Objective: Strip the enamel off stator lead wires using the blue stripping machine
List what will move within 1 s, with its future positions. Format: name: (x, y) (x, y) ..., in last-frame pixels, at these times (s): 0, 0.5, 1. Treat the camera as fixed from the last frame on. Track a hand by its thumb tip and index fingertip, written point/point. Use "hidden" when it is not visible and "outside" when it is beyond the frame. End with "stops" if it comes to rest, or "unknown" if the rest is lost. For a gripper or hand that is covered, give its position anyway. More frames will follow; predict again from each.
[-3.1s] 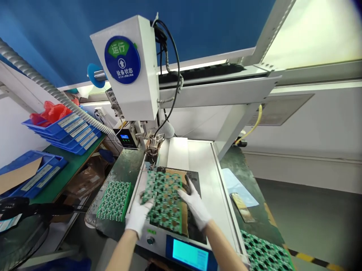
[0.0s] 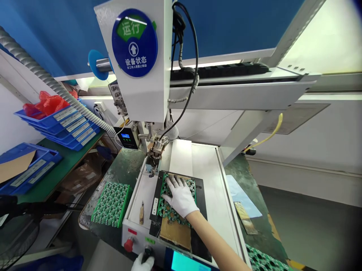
right hand: (163, 195)/(167, 179) (159, 192)/(164, 179) (163, 186)/(165, 175)

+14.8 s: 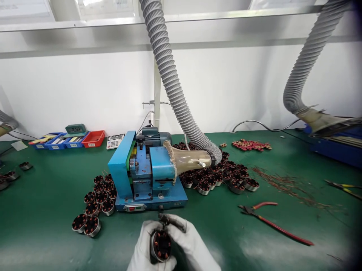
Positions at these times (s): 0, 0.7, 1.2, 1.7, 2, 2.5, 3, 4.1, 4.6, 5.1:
round stator with copper windings: (161, 245) (164, 204) (166, 192) (166, 193) (168, 197) (171, 220) (190, 228) (173, 186) (182, 209) (201, 217)
left hand: (170, 255)/(162, 228) (170, 206)/(162, 192) (173, 194)/(164, 183) (175, 196)/(165, 185) (175, 200)/(165, 189) (178, 241)/(170, 210) (184, 251)/(180, 220) (171, 194)/(166, 183) (176, 224)/(171, 205) (183, 237)/(179, 214)
right hand: (166, 219)/(164, 215) (164, 195)/(161, 193) (167, 185)/(162, 184) (167, 187)/(163, 186) (168, 191)/(163, 191) (179, 234)/(175, 222) (189, 216)/(181, 209) (169, 184)/(163, 185) (175, 207)/(168, 205) (177, 203)/(174, 202)

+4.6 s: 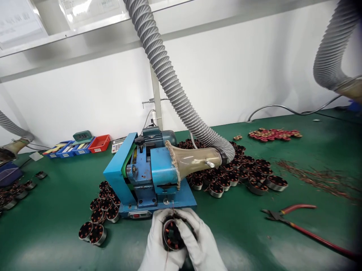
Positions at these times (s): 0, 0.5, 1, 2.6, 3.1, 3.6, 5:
round stator with copper windings: (174, 234) hidden (171, 214) outside outside outside hidden
round stator with copper windings: (86, 231) (86, 231) (86, 231) (86, 231) (86, 231) (126, 270) hidden
left hand: (181, 238)/(174, 215) (188, 256)/(182, 228) (173, 216)/(166, 199) outside/(109, 265) (66, 252)/(65, 234) outside/(124, 257) unknown
right hand: (176, 220)/(170, 217) (176, 218)/(175, 215) (166, 211)/(166, 200) unknown

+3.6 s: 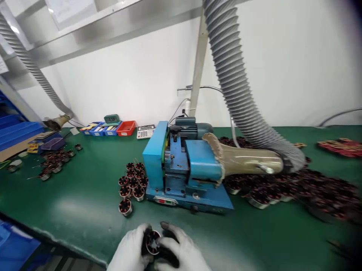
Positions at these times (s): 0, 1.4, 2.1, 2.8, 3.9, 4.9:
round stator with copper windings: (153, 242) hidden (204, 193) (213, 233) (204, 192) (210, 228)
right hand: (162, 260)/(158, 241) (278, 233)/(267, 232) (213, 187)/(203, 186) (231, 213)/(230, 228) (209, 184)/(202, 181) (231, 242)/(225, 221)

